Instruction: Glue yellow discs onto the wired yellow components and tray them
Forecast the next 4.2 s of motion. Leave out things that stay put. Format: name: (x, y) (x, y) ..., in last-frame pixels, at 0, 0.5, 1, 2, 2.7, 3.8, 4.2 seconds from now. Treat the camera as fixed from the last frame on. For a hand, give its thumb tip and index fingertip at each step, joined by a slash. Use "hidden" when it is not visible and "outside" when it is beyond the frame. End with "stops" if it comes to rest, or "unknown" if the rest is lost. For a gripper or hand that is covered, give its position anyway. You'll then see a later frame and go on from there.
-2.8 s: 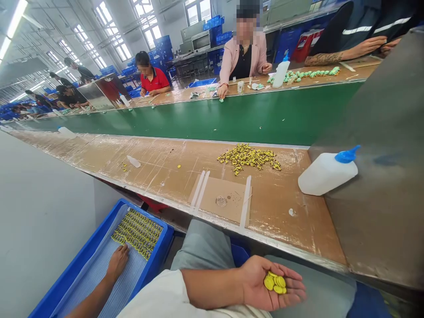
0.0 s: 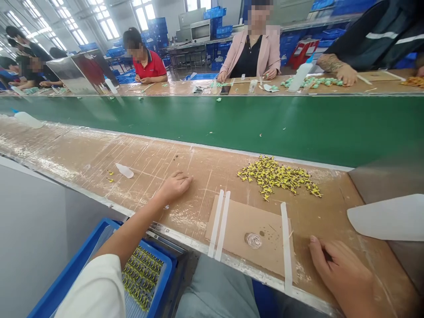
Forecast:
yellow disc: hidden (236, 199) (255, 223) (248, 187) (249, 191) (238, 222) (238, 223)
small yellow and black component: hidden hidden hidden hidden (285, 205) (264, 233) (263, 235)
left hand: (191, 182)/(193, 179) (237, 197)/(234, 192) (254, 219)/(256, 214) (248, 186)/(247, 184) (248, 191)/(250, 187) (239, 224)/(237, 217) (238, 225)/(237, 218)
right hand: (311, 240)/(316, 252) (269, 227)/(272, 212) (258, 229)/(254, 220) (267, 203)/(269, 196) (286, 208)/(286, 209) (270, 239)/(269, 233) (268, 241)/(266, 236)

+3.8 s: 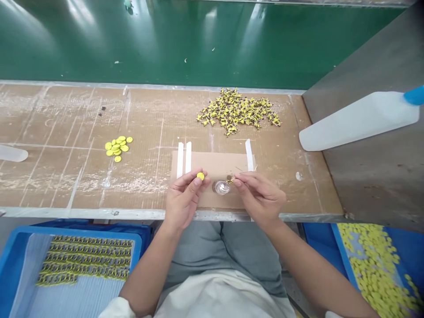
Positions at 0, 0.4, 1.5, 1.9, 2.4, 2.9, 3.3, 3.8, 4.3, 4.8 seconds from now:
yellow disc: (201, 176) (200, 178) (199, 177) (199, 177) (199, 177) (210, 197) (231, 214) stops
small yellow and black component: (231, 178) (230, 181) (233, 182) (230, 184) (231, 185) (241, 198) (241, 212) stops
left hand: (202, 179)/(200, 170) (200, 180)/(199, 172) (199, 180)/(198, 171) (199, 180)/(198, 171) (198, 180)/(198, 171) (205, 197)/(208, 186) (225, 213)/(232, 201) stops
right hand: (237, 182)/(235, 177) (234, 185)/(233, 181) (239, 187)/(237, 182) (237, 188)/(233, 184) (238, 188)/(234, 184) (253, 196)/(255, 191) (253, 211)/(251, 209) (254, 213)/(253, 211) (248, 212)/(252, 211) (248, 212)/(250, 211)

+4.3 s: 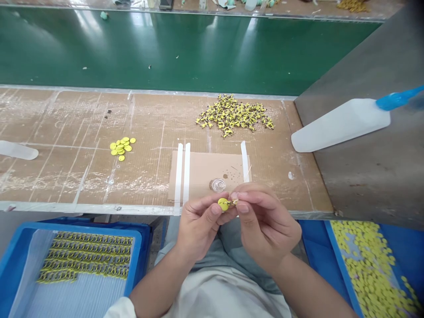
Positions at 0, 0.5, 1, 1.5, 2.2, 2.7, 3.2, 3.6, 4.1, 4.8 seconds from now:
yellow disc: (223, 204) (223, 203) (223, 204) (222, 204) (222, 203) (221, 206) (225, 208) (228, 220) (231, 243) (212, 236)
small yellow and black component: (232, 202) (231, 202) (230, 203) (227, 203) (226, 203) (225, 206) (229, 208) (232, 217) (235, 237) (215, 230)
left hand: (220, 204)/(226, 195) (219, 202)/(225, 194) (222, 204)/(226, 194) (221, 204)/(223, 195) (220, 203)/(221, 196) (221, 205)/(221, 198) (225, 206)/(224, 200) (230, 219)/(227, 212) (233, 259)/(222, 235) (215, 238)/(209, 230)
right hand: (239, 203)/(240, 199) (238, 202)/(238, 199) (237, 203)/(238, 201) (235, 205)/(235, 201) (234, 206)/(235, 201) (233, 205)/(230, 201) (235, 206)/(233, 202) (238, 214)/(237, 210) (239, 232)/(241, 230) (219, 226)/(218, 220)

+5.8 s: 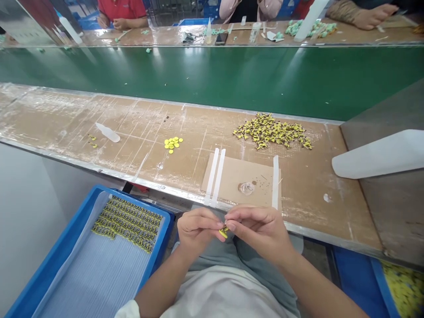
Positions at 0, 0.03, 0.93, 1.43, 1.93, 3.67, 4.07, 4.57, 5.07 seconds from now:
yellow disc: (223, 234) (223, 233) (184, 225) (109, 254) (120, 243) hidden hidden hidden hidden
small yellow and black component: (225, 229) (226, 228) (185, 222) (109, 251) (119, 241) hidden hidden hidden hidden
yellow disc: (171, 151) (171, 151) (171, 151) (171, 151) (171, 151) (172, 152) (194, 171) (250, 218) (255, 223)
left hand: (224, 234)/(224, 228) (223, 234)/(224, 228) (191, 231)/(185, 220) (108, 252)/(109, 252) (120, 242)/(118, 243) (174, 152)/(171, 151) (177, 154)/(176, 153) (251, 222)/(252, 215) (256, 228)/(252, 218)
right hand: (228, 225)/(226, 221) (228, 225)/(226, 221) (186, 222)/(190, 211) (186, 227)/(191, 219) (198, 226)/(204, 218) unknown

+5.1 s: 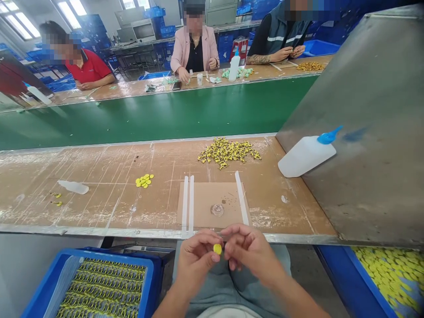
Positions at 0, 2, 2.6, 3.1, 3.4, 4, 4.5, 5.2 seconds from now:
yellow disc: (217, 249) hidden (191, 201) stops
small yellow and black component: hidden (241, 171) (234, 189) (223, 200) (222, 201) stops
right hand: (226, 238)/(224, 235) (243, 169)/(242, 168) (235, 187)/(236, 182) (227, 200)/(227, 195) (226, 201)/(225, 197) (222, 204)/(221, 202) stops

